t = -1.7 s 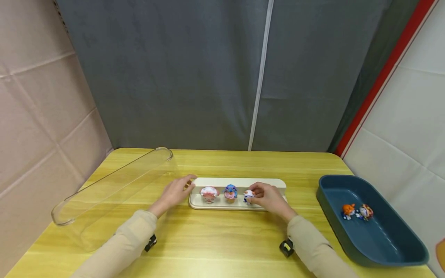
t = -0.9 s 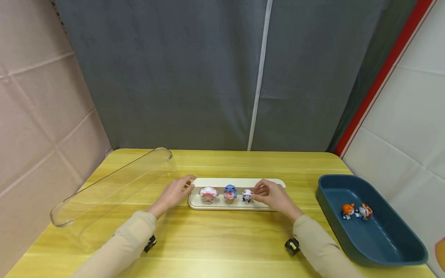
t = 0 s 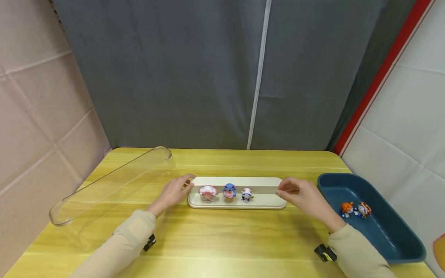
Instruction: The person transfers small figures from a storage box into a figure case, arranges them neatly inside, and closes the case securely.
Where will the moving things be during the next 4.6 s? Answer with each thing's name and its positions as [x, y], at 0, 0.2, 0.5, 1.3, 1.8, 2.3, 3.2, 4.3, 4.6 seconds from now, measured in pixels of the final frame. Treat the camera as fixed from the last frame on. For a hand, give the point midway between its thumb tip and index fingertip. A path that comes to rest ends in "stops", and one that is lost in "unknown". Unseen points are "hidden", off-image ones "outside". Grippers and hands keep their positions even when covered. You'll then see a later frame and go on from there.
small figure with bright orange hat: [346, 209] [346, 209] [346, 209] [346, 209] [346, 209] [346, 209] [347, 209] [347, 204] [350, 198]
right hand: [279, 193] [287, 192] [301, 187] [339, 179] [350, 185] [349, 202] [347, 208] [347, 203] [348, 198]

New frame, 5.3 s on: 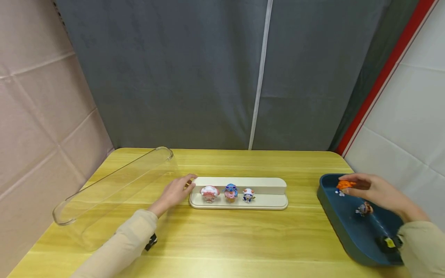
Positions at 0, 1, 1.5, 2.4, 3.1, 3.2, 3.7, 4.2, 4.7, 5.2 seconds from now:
small figure with bright orange hat: [343, 188] [312, 184] [297, 184] [281, 188] [272, 195] [271, 196] [266, 196] stops
right hand: [345, 186] [313, 182] [297, 183] [280, 188] [271, 195] [269, 195] [264, 196] [262, 195] [264, 194] [274, 188]

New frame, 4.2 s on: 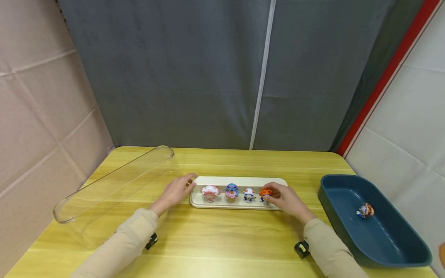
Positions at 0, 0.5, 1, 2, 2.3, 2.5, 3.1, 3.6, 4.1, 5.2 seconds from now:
right hand: [263, 195] [264, 194] [275, 188] [308, 185] [319, 184] [326, 183] [348, 182] [359, 186] [364, 192] [365, 206]

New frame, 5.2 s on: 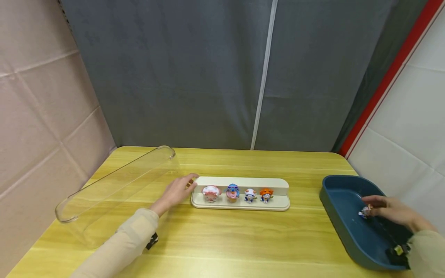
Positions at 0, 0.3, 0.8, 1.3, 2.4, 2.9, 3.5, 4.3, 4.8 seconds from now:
small figure with brown patterned hat: [366, 212] [366, 211] [366, 211] [363, 211] [349, 187] [333, 178] [311, 178] [298, 184] [295, 194]
right hand: [367, 207] [366, 208] [368, 211] [363, 211] [348, 186] [330, 178] [308, 178] [297, 189] [292, 197]

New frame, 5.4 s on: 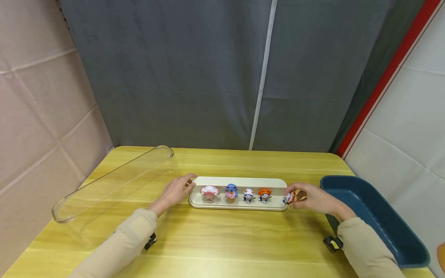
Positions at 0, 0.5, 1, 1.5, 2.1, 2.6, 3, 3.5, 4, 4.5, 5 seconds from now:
small figure with brown patterned hat: [291, 198] [297, 193] [291, 193] [286, 194] [281, 198] stops
right hand: [288, 202] [289, 200] [289, 194] [284, 195] [280, 199] [277, 199] [277, 198] [277, 197] [284, 193] [289, 195] [288, 205]

